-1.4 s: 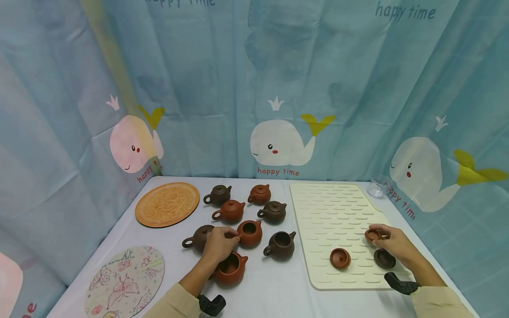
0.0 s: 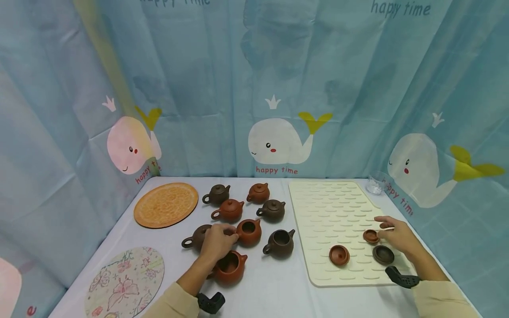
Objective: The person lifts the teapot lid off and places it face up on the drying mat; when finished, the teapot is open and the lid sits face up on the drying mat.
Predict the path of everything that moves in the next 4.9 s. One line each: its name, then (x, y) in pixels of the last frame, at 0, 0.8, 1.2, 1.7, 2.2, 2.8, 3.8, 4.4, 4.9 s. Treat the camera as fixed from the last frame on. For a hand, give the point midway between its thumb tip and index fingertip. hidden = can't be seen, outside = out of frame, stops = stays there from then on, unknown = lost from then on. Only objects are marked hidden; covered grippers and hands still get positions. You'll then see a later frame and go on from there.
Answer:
left hand: (232, 235) (223, 220) (212, 216) (194, 220) (183, 226) (183, 238) stops
right hand: (374, 228) (364, 211) (353, 205) (341, 199) (332, 200) (313, 199) (258, 201) (230, 217) (221, 223)

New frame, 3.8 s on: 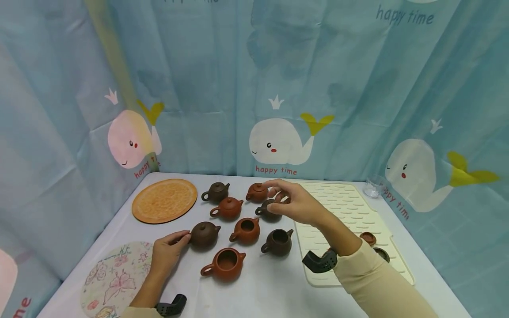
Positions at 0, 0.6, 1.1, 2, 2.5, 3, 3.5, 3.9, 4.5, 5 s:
dark brown teapot lid: (204, 229) (204, 229) (204, 229) (204, 229) (202, 228) (202, 227) (200, 226) (202, 220) (217, 211) (227, 209)
right hand: (260, 199) (231, 214) (221, 219) (199, 225) (197, 227) (195, 230) (197, 225) (202, 222) (216, 207) (226, 207)

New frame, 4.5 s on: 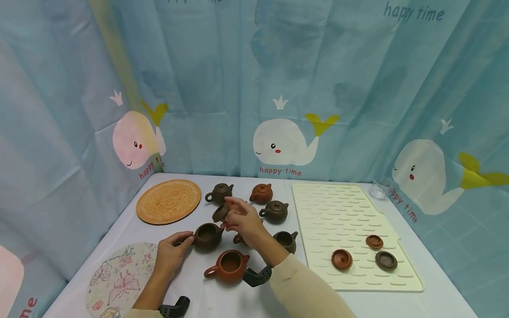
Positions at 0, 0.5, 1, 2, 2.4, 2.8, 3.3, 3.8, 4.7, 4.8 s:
dark brown teapot lid: (220, 214) (230, 211) (247, 214) (291, 208) (312, 207) (327, 213) (331, 222) (330, 231) (332, 239) (332, 239)
right hand: (220, 209) (230, 209) (240, 214) (284, 209) (308, 209) (323, 215) (326, 224) (326, 233) (327, 241) (327, 242)

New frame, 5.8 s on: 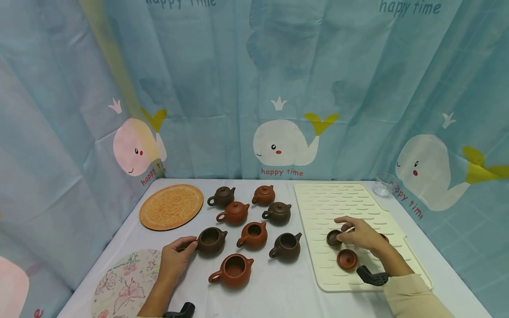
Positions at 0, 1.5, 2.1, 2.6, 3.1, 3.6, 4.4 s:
left hand: (189, 242) (219, 200) (253, 194) (262, 204) (263, 211) stops
right hand: (332, 231) (315, 194) (293, 193) (280, 198) (274, 202) (273, 207) (278, 202)

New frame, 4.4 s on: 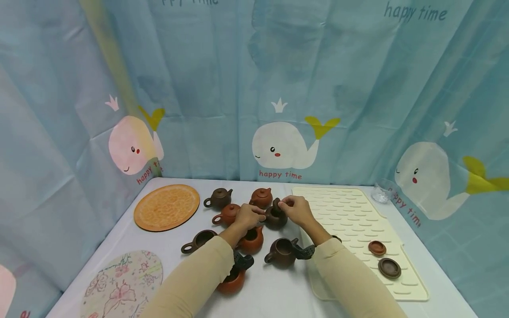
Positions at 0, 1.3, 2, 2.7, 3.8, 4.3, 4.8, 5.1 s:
small dark brown teapot lid: (277, 205) (285, 196) (299, 192) (328, 197) (358, 214) (364, 221) (368, 228) (369, 230)
right hand: (276, 206) (279, 193) (292, 192) (322, 197) (354, 214) (360, 223) (365, 231) (366, 231)

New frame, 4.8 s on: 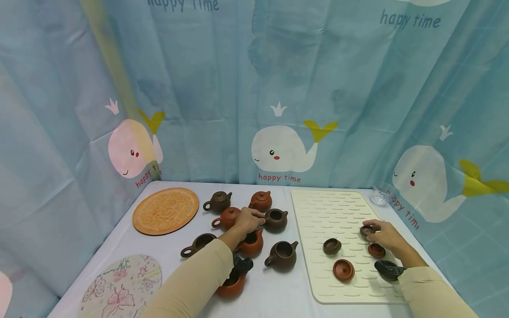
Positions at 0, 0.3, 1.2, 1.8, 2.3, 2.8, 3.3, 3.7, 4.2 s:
left hand: (260, 221) (260, 221) (260, 221) (259, 220) (255, 216) (248, 206) (227, 202) (217, 213) (213, 219)
right hand: (364, 233) (365, 234) (366, 232) (368, 223) (362, 213) (351, 203) (331, 198) (318, 196) (296, 195)

